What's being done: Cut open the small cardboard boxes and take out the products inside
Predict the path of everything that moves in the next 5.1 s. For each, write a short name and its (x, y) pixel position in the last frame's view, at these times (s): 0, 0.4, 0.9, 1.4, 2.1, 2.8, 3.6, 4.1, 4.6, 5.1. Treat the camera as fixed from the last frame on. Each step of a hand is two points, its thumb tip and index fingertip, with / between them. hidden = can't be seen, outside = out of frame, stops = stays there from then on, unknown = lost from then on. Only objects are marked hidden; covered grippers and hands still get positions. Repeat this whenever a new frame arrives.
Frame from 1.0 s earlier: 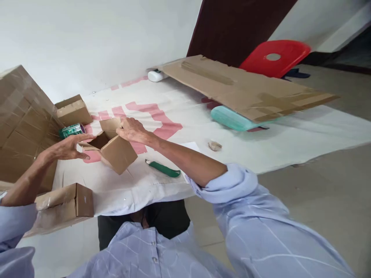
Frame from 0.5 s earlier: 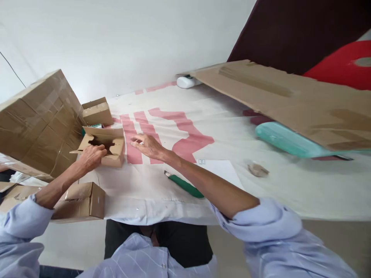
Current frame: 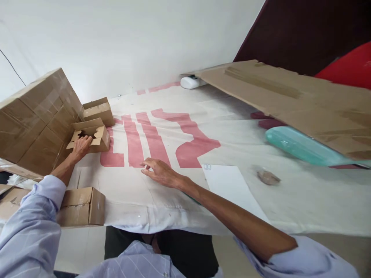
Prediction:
small open cardboard box: (90, 137) (93, 129) stops
small taped cardboard box: (81, 207) (81, 207) (81, 207) (88, 200) (95, 194) (116, 192) (131, 194) (131, 194) (133, 197) (135, 197)
green utility knife: (191, 189) (191, 189) (191, 189) (191, 189) (191, 189) (191, 189) (190, 191) (180, 183) (148, 187) (143, 186)
left hand: (88, 147)/(91, 143) (92, 133)/(95, 133) (92, 142)/(87, 123) unknown

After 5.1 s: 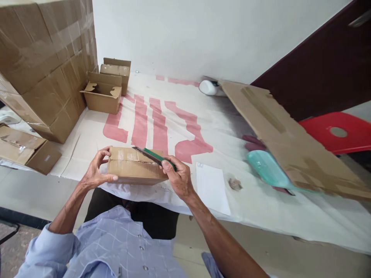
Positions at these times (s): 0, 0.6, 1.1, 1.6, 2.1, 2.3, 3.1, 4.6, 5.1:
green utility knife: (154, 157) (141, 159) (136, 156) (205, 149) (177, 181) stops
left hand: (118, 178)/(109, 157) (120, 182)/(110, 158) (119, 181)/(110, 158) (116, 175)/(111, 153) (116, 177)/(112, 141) (118, 175)/(114, 147) (118, 174)/(116, 157) (116, 173)/(116, 158) (116, 169)/(116, 155)
right hand: (161, 159)/(159, 163) (146, 160)/(148, 165) (137, 156)/(141, 159) (204, 153)/(207, 157) (175, 166)/(169, 157) (159, 161)/(152, 156) (162, 157)/(155, 159) (117, 147)/(122, 154) (134, 143)/(137, 151)

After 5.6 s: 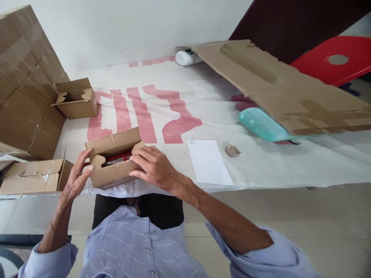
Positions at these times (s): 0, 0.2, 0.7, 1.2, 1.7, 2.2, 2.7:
small taped cardboard box: (115, 159) (120, 167) (118, 167) (123, 164) (125, 163) (118, 185) (118, 185)
red snack packet: (118, 158) (118, 158) (118, 158) (118, 166) (116, 165) (103, 144) (102, 113)
left hand: (92, 164)/(94, 150) (100, 165)/(96, 150) (98, 167)/(95, 147) (109, 176)/(97, 154) (95, 169)/(96, 154) (99, 150)/(94, 133) (95, 123)/(91, 109)
right hand: (128, 170)/(130, 167) (137, 187)/(138, 192) (130, 165)/(134, 167) (132, 159)/(125, 159) (127, 158)/(128, 163) (118, 129)/(115, 130) (121, 106)/(119, 109)

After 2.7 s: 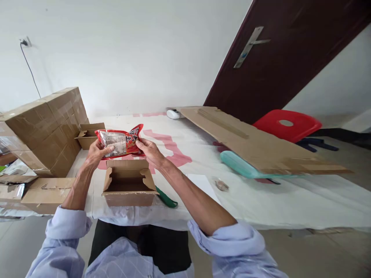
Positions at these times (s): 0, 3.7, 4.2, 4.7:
small taped cardboard box: (129, 183) hidden hidden (143, 167)
red snack packet: (120, 143) (98, 146) (101, 146) (98, 147)
left hand: (116, 148)/(112, 140) (94, 145)/(92, 143) (102, 147)/(100, 143) (123, 195)/(124, 156)

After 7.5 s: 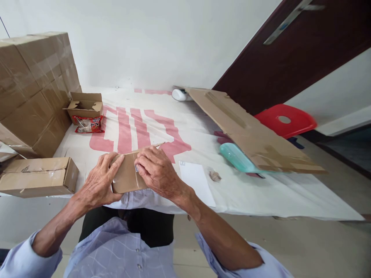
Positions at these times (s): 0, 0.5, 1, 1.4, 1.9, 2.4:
right hand: (139, 162)/(134, 167) (139, 163)/(133, 167) (137, 163)/(133, 168) (139, 164)/(134, 170) (136, 162)/(135, 169) (145, 165)/(142, 173)

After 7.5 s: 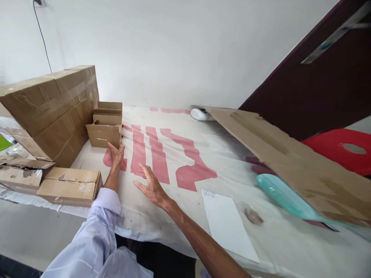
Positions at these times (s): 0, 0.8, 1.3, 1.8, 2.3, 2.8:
green utility knife: hidden (170, 203) (183, 188) (169, 191) (151, 194) (149, 193)
small taped cardboard box with black marking: (71, 186) (86, 188) (126, 193) (147, 200) stops
right hand: (134, 181)/(135, 163) (169, 206)/(171, 204) (181, 193)/(178, 192) (170, 193)/(165, 193) (152, 196)/(145, 197) (155, 195)/(155, 194)

